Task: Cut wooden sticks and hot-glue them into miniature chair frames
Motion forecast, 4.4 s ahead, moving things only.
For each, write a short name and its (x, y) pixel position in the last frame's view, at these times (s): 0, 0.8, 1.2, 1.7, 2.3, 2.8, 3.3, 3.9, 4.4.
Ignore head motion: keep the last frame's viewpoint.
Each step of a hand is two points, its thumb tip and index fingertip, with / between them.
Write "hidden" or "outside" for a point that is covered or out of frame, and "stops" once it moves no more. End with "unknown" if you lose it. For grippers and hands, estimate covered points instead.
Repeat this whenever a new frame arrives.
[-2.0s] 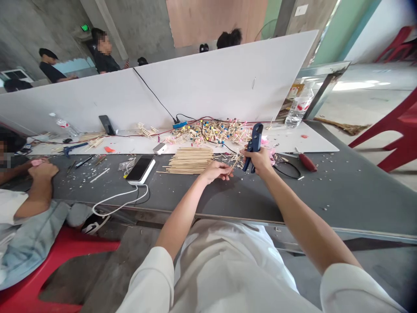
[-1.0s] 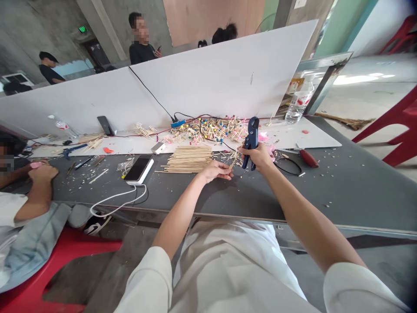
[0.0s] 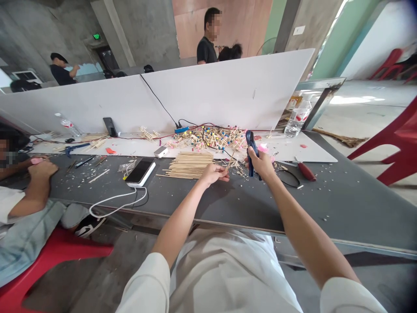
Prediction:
blue-handled cutting pliers: (252, 152) (246, 152) (244, 152) (234, 162) (233, 172) (233, 174) (233, 174) (235, 171) (236, 164)
thin wooden stick: (230, 163) (229, 162) (229, 163) (227, 163) (226, 166) stops
left hand: (233, 172)/(229, 174) (232, 170)/(229, 172) (231, 171)/(228, 172) (225, 171)/(226, 172) (224, 176)/(225, 176) (224, 176)/(225, 178) (225, 177)/(225, 178) (223, 168)/(223, 175) (228, 173)/(225, 174)
right hand: (248, 147)/(248, 156) (244, 153)/(246, 162) (242, 154)/(245, 162) (233, 165)/(238, 168) (228, 175)/(239, 178) (232, 180)/(238, 178) (233, 180)/(239, 180) (233, 177)/(241, 181) (234, 171)/(240, 173)

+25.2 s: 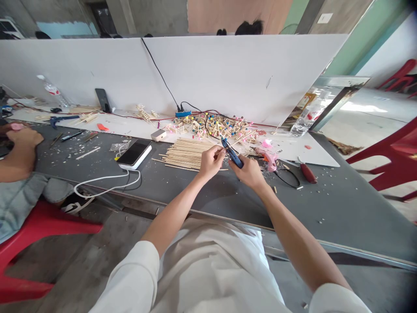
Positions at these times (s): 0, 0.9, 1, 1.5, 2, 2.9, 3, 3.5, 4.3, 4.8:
blue-handled cutting pliers: (234, 156) (233, 157) (233, 157) (233, 158) (251, 152) stops
thin wooden stick: (234, 143) (234, 144) (234, 144) (222, 150) (230, 163) stops
left hand: (228, 149)/(225, 156) (228, 150)/(226, 158) (228, 149)/(225, 158) (228, 149)/(224, 158) (227, 162)/(227, 164) (232, 170)/(227, 170) (229, 169)/(226, 170) (224, 167)/(223, 171) (221, 163)/(224, 164) (230, 173)/(225, 173)
right hand: (230, 162)/(235, 166) (231, 162)/(235, 168) (230, 163)/(235, 169) (228, 165)/(234, 171) (241, 155)/(246, 162) (239, 157)/(243, 165) (239, 157)/(243, 166) (241, 156)/(244, 164) stops

